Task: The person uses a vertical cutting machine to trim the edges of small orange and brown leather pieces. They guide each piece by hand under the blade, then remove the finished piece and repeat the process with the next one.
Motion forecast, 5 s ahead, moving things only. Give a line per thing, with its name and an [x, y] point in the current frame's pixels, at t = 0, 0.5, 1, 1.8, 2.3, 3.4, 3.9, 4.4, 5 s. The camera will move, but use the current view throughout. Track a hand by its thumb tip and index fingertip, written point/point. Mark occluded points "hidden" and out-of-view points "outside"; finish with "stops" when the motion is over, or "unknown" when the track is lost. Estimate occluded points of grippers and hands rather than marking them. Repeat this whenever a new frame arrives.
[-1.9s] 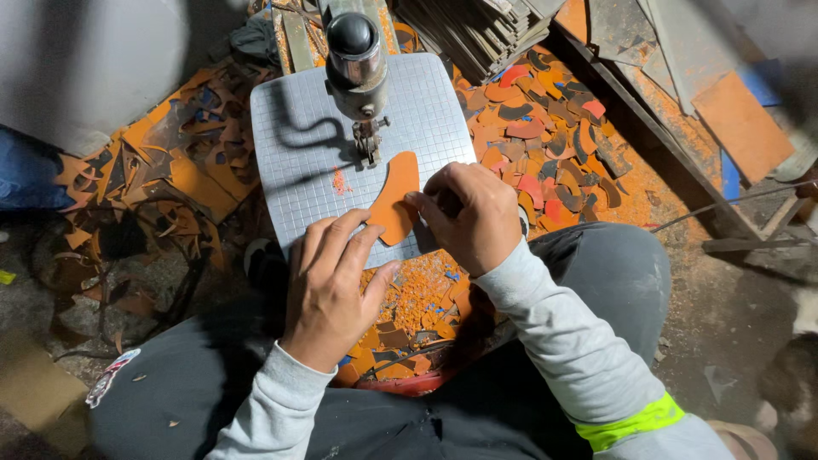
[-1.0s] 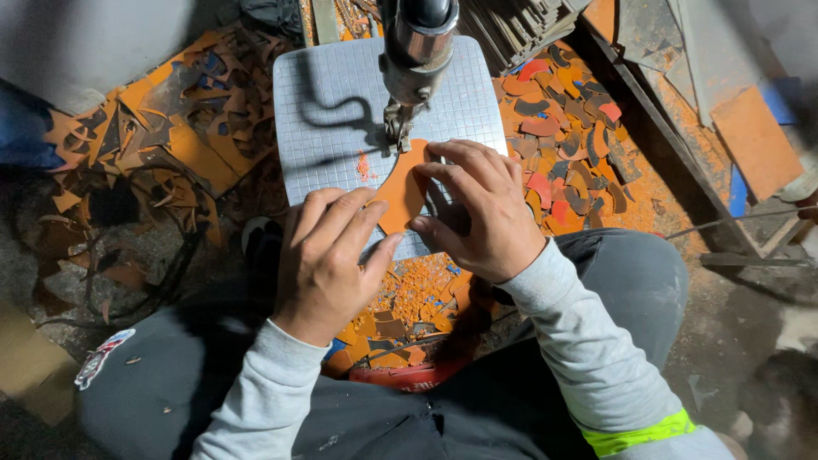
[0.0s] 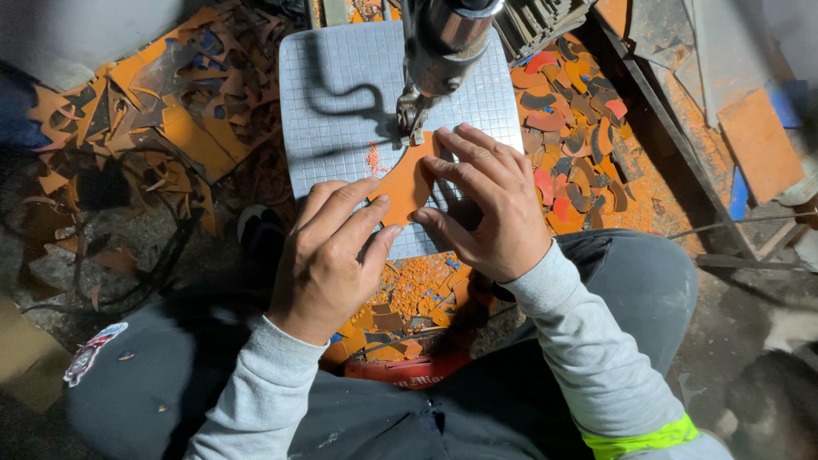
curved orange leather piece: [408, 180] [409, 180] [406, 177] [412, 177] [415, 175] [414, 168] [416, 161] [419, 152] [419, 147]
left hand: [394, 231]/[386, 199] [397, 229]/[387, 201] [396, 224]/[385, 200] [384, 212]/[378, 202] [394, 212]/[392, 204] [402, 207]/[400, 201] [399, 199]/[399, 196] [373, 131]/[360, 49] [355, 131]/[371, 73]
right hand: [419, 219]/[430, 160] [424, 218]/[429, 157] [418, 230]/[430, 171] [414, 225]/[434, 167] [423, 221]/[437, 162] [430, 209]/[429, 158] [418, 207]/[431, 167] [424, 207]/[434, 166] [431, 198]/[435, 160]

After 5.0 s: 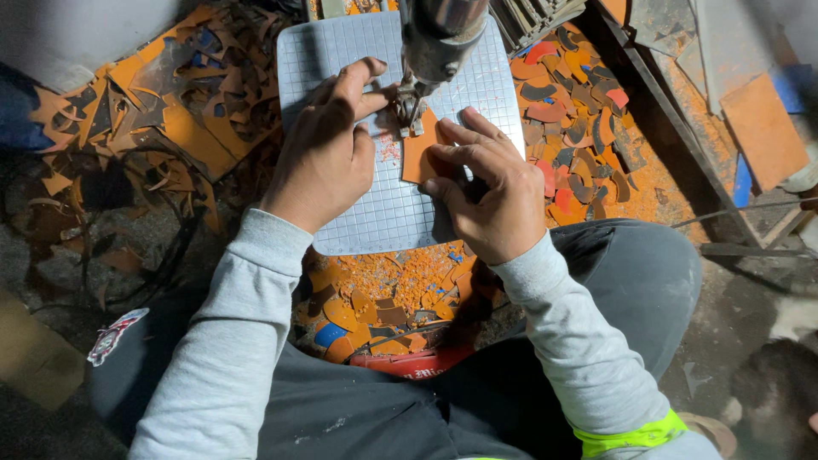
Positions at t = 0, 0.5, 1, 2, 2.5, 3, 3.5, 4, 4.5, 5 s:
curved orange leather piece: [422, 138] [426, 131] [427, 123] [422, 110] [418, 104] [414, 98] [402, 89] [395, 84] [393, 80] [391, 76]
left hand: [359, 124]/[375, 67] [365, 120]/[379, 90] [358, 123]/[383, 89] [355, 125]/[377, 108] [355, 123]/[374, 105] [352, 124]/[367, 103] [349, 124]/[365, 99] [346, 123]/[360, 99] stops
right hand: [434, 188]/[438, 151] [434, 181]/[440, 150] [434, 172]/[443, 140] [440, 153]/[446, 121] [440, 144]/[449, 122] [441, 137]/[459, 121] [440, 130]/[461, 117] [439, 122]/[458, 109] [436, 118]/[457, 102] [434, 111]/[457, 89]

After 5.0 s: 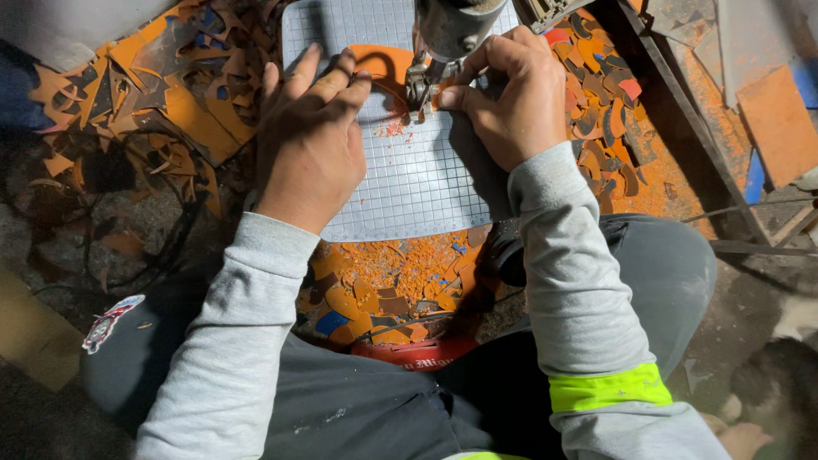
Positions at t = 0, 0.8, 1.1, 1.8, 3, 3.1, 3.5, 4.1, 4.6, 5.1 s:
curved orange leather piece: [399, 64] [389, 59] [385, 43] [516, 20] hidden hidden hidden hidden hidden hidden
curved brown leather piece: hidden hidden hidden hidden hidden hidden [309, 320] [637, 170] [439, 163] [428, 161]
thin orange leather strip: [390, 93] [390, 93] [390, 93] [376, 113] hidden hidden hidden hidden hidden hidden
left hand: [350, 115]/[362, 83] [348, 116]/[356, 83] [363, 121]/[351, 96] [366, 134]/[349, 118] [282, 181]/[274, 171] [261, 164]/[257, 154] [218, 112]/[212, 95] [274, 136]/[244, 158] [413, 217]/[410, 169] [409, 198]/[409, 172]
right hand: [443, 102]/[468, 78] [440, 92]/[467, 65] [462, 58]/[465, 30] [516, 41]/[525, 15] [317, 289]/[314, 279] [319, 293]/[316, 283] [329, 325]/[320, 309] [665, 159]/[679, 140] [454, 221]/[446, 183] [460, 183]/[460, 145]

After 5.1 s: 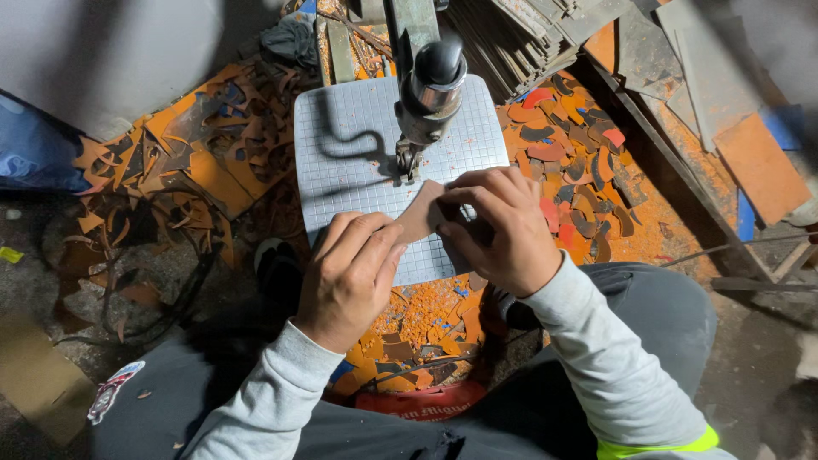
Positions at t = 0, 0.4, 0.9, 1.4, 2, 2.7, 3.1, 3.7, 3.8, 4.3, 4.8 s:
curved brown leather piece: [417, 215] [413, 210] [414, 207] [414, 207] [418, 206] [418, 203] [417, 198] [420, 196] stops
left hand: [401, 248]/[399, 226] [400, 247]/[399, 226] [402, 246]/[398, 227] [403, 247]/[400, 227] [395, 247]/[399, 230] [393, 242]/[402, 228] [402, 238]/[403, 226] [400, 235]/[403, 224] [400, 234]/[406, 223] [401, 231]/[405, 222] [404, 228]/[405, 224]
right hand: [447, 232]/[446, 200] [432, 230]/[435, 189] [431, 228]/[432, 190] [432, 227]/[430, 186] [435, 222]/[436, 183] [435, 215]/[436, 192] [419, 233]/[436, 188] [423, 230]/[437, 180] [424, 229]/[438, 179] [426, 225]/[437, 177] [424, 239]/[433, 196]

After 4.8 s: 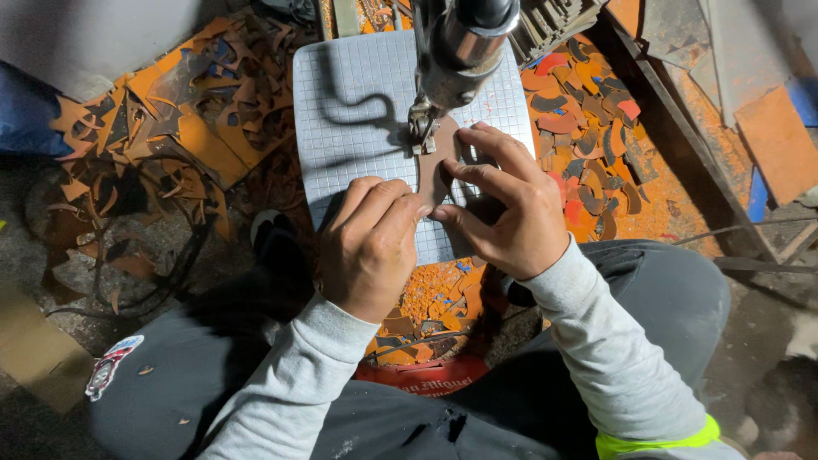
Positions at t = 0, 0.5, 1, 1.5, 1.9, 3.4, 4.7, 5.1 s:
curved brown leather piece: [433, 166] [434, 161] [432, 157] [430, 153] [431, 151] [430, 138] [413, 123] [410, 118]
left hand: [418, 205]/[420, 201] [414, 200]/[416, 194] [409, 197]/[414, 187] [386, 163]/[382, 114] [388, 163]/[391, 104] [374, 154]/[390, 134] [374, 151]/[381, 120] [379, 152]/[381, 121]
right hand: [437, 218]/[449, 171] [432, 216]/[446, 162] [434, 210]/[445, 156] [436, 205]/[444, 153] [440, 200]/[448, 152] [445, 185]/[458, 168] [450, 165]/[452, 140] [453, 160]/[460, 143]

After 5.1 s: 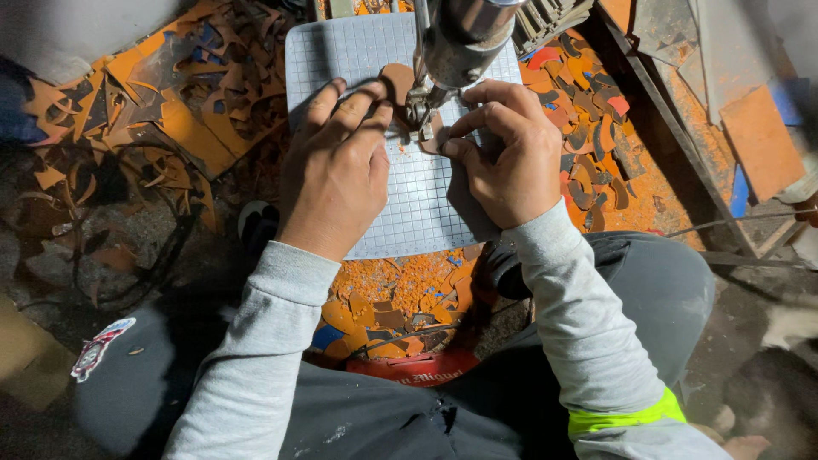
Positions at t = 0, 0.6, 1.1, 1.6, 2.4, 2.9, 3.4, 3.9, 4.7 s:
curved brown leather piece: [413, 105] [406, 96] [401, 87] [397, 74] [517, 62] hidden hidden hidden hidden
wide orange leather piece: hidden hidden hidden hidden hidden hidden hidden [331, 330] [439, 199]
left hand: [381, 139]/[383, 108] [398, 117]/[376, 114] [393, 111]/[375, 117] [386, 107]/[373, 112] [231, 123]/[212, 114] [225, 141]/[202, 130] [223, 129]/[202, 110] [216, 108]/[217, 110] [417, 241]/[419, 208]
right hand: [455, 148]/[462, 131] [457, 138]/[463, 123] [456, 135]/[461, 118] [458, 120]/[474, 102] [542, 97]/[550, 92] [421, 207]/[422, 208] [327, 313]/[323, 300] [351, 340]/[332, 313] [469, 219]/[477, 178]

